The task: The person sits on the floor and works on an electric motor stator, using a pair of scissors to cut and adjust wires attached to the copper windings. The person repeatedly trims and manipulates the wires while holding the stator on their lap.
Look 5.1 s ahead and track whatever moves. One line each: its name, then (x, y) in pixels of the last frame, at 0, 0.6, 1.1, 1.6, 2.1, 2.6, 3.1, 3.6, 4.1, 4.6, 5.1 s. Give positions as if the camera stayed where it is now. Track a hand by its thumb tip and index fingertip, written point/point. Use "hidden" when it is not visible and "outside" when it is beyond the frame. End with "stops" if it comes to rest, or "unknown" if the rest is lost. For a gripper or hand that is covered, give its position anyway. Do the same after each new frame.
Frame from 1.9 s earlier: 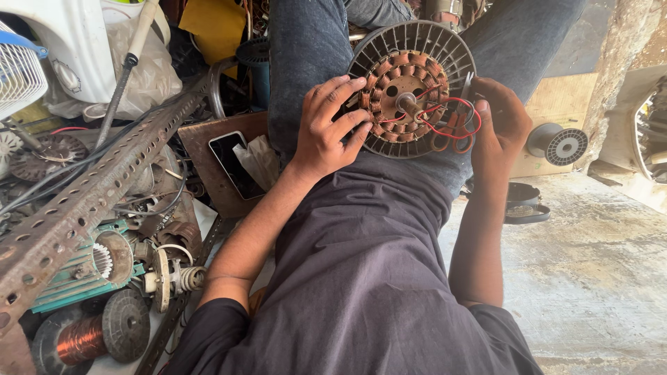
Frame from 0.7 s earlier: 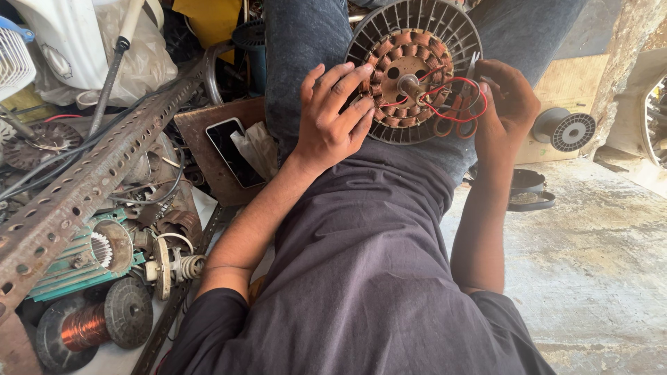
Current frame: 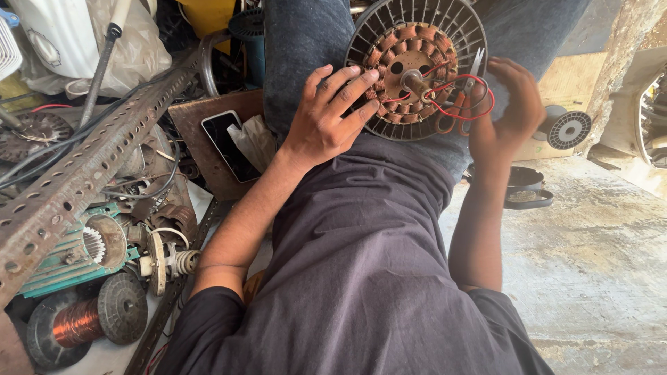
copper-wound motor stator with red and black leads: (411, 75) (403, 74) (413, 65) (431, 72) (431, 72) (431, 72) (446, 67) (452, 60) (460, 59) (434, 62) (430, 61)
short white insulating sleeve: hidden hidden (360, 76) (367, 81) (378, 111) (391, 144) (540, 123) hidden hidden hidden hidden
left hand: (368, 111)/(373, 103) (350, 89)/(344, 78) (352, 84)/(346, 78) (363, 85)/(352, 82) (361, 85)/(359, 81) (386, 142)/(387, 138) (415, 94)/(409, 84) (441, 97)/(445, 86) (450, 90)/(459, 79) (438, 94)/(441, 92) (439, 98)/(437, 94)
right hand: (476, 84)/(491, 65) (417, 91)/(429, 79) (430, 95)/(448, 78) (534, 147)/(549, 123) (526, 157)/(534, 144) (395, 151)/(394, 144) (532, 119)/(532, 116) (484, 93)/(489, 78) (466, 103)/(475, 95) (462, 106)/(469, 98) (449, 108)/(457, 95)

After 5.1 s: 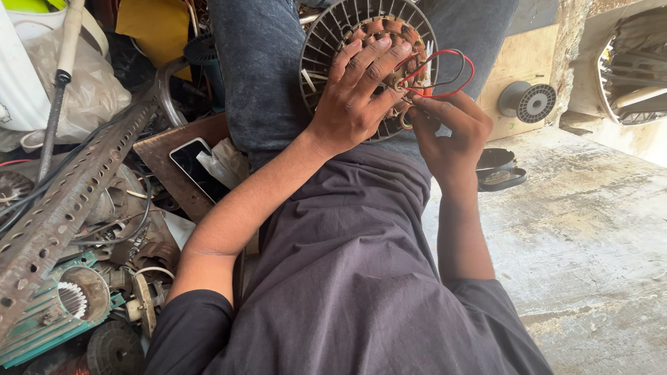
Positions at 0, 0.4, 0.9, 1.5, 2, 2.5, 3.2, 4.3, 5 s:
copper-wound motor stator with red and black leads: (384, 65) (383, 66) (387, 68) (391, 71) (390, 72) (391, 76) (391, 74) stops
left hand: (401, 98)/(399, 93) (398, 96)/(399, 93) (399, 96)/(396, 94) (401, 99)/(406, 88) (400, 96)/(404, 86) (367, 103)/(368, 94) (400, 114)/(406, 104) (397, 100)/(394, 102) (397, 101)/(391, 105)
right hand: (412, 107)/(416, 94) (406, 104)/(408, 92) (411, 105)/(415, 93) (412, 107)/(415, 94) (411, 105)/(417, 92) (448, 115)/(453, 104) (441, 125)/(443, 110) (410, 121)/(415, 113) (405, 117)/(410, 108)

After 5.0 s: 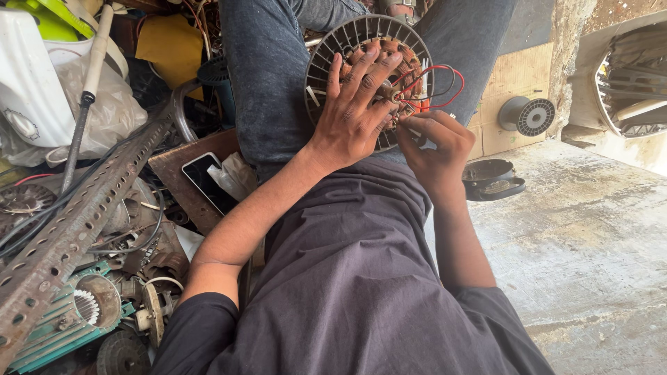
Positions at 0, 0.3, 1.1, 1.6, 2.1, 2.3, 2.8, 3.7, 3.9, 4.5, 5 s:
left hand: (391, 111)/(386, 114) (392, 108)/(386, 107) (387, 92)/(409, 60) (392, 93)/(405, 60) (398, 97)/(396, 69) (395, 97)/(397, 69) (328, 93)/(319, 58) (384, 132)/(374, 101) (401, 87)/(403, 43) (403, 67)/(415, 37) (402, 77)/(406, 46)
right hand: (399, 125)/(402, 116) (406, 114)/(411, 106) (406, 104)/(411, 95) (400, 99)/(406, 89) (402, 109)/(414, 95) (416, 112)/(422, 104) (433, 118)/(450, 110) (417, 132)/(421, 129) (443, 94)/(449, 86) (416, 71)/(419, 64) (419, 80)/(424, 76)

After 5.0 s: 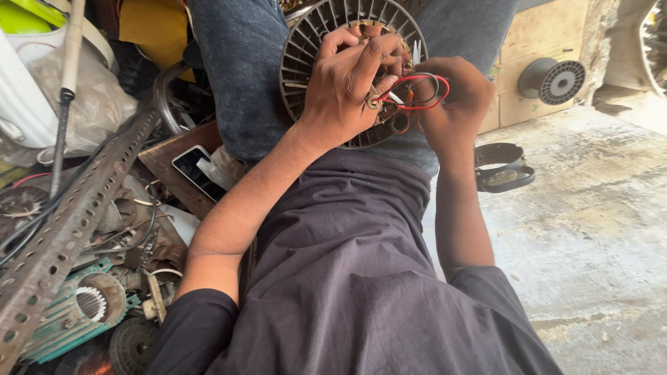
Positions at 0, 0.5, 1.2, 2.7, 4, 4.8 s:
left hand: (398, 74)/(399, 42) (396, 78)/(391, 26) (383, 89)/(393, 62) (382, 83)/(389, 61) (378, 74)/(388, 63) (373, 81)/(385, 49)
right hand: (416, 77)/(423, 71) (399, 87)/(403, 78) (400, 91)/(406, 87) (397, 91)/(407, 88) (393, 85)/(394, 80) (384, 83)/(391, 68)

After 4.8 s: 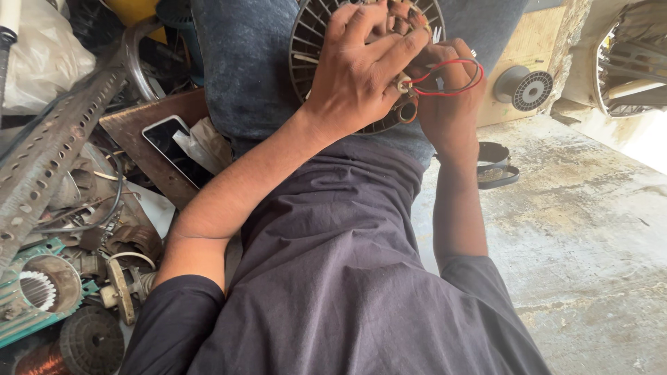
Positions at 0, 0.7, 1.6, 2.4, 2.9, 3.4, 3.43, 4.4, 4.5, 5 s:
copper-wound motor stator with red and black leads: (384, 52) (387, 56) (387, 57) (364, 61) (390, 57) (400, 55) (400, 55) (396, 49) stops
left hand: (400, 65)/(427, 30) (406, 69)/(422, 38) (416, 71)/(418, 35) (396, 83)/(392, 50) (391, 79)/(406, 33) (329, 92)/(319, 76) (331, 93)/(321, 77) (432, 116)/(433, 100) (436, 112)/(437, 97) (435, 109)/(424, 103)
right hand: (408, 69)/(422, 53) (419, 76)/(441, 43) (425, 74)/(432, 55) (423, 86)/(436, 69) (469, 76)/(477, 72) (447, 112)/(460, 107) (446, 113)/(458, 107) (450, 103)/(453, 94) (446, 99)/(450, 84) (449, 86)/(450, 78)

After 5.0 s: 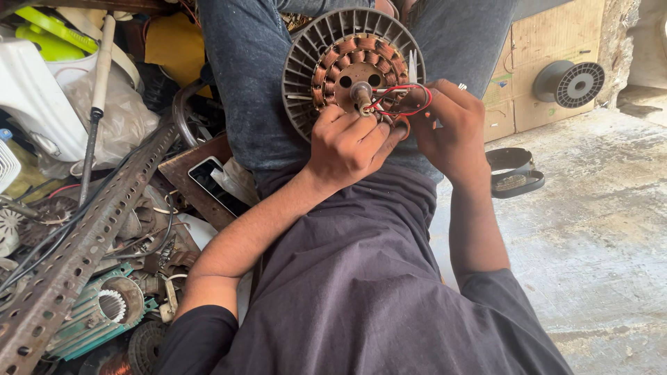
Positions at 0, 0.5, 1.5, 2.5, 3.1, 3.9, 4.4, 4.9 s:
copper-wound motor stator with red and black leads: (361, 81) (357, 83) (356, 79) (353, 78) (348, 84) (336, 80) (364, 86) (363, 84)
left hand: (400, 128)/(389, 124) (384, 106)/(397, 89) (380, 111)/(387, 98) (380, 111)/(386, 98) (380, 112)/(392, 96) (360, 111)/(390, 88) (373, 109)/(371, 74) (391, 100)/(387, 69)
right hand: (410, 106)/(405, 100) (404, 108)/(413, 91) (400, 113)/(406, 110) (394, 116)/(396, 109) (388, 115)/(392, 107) (374, 118)/(382, 103) (396, 108)/(397, 99) (384, 105)/(386, 97)

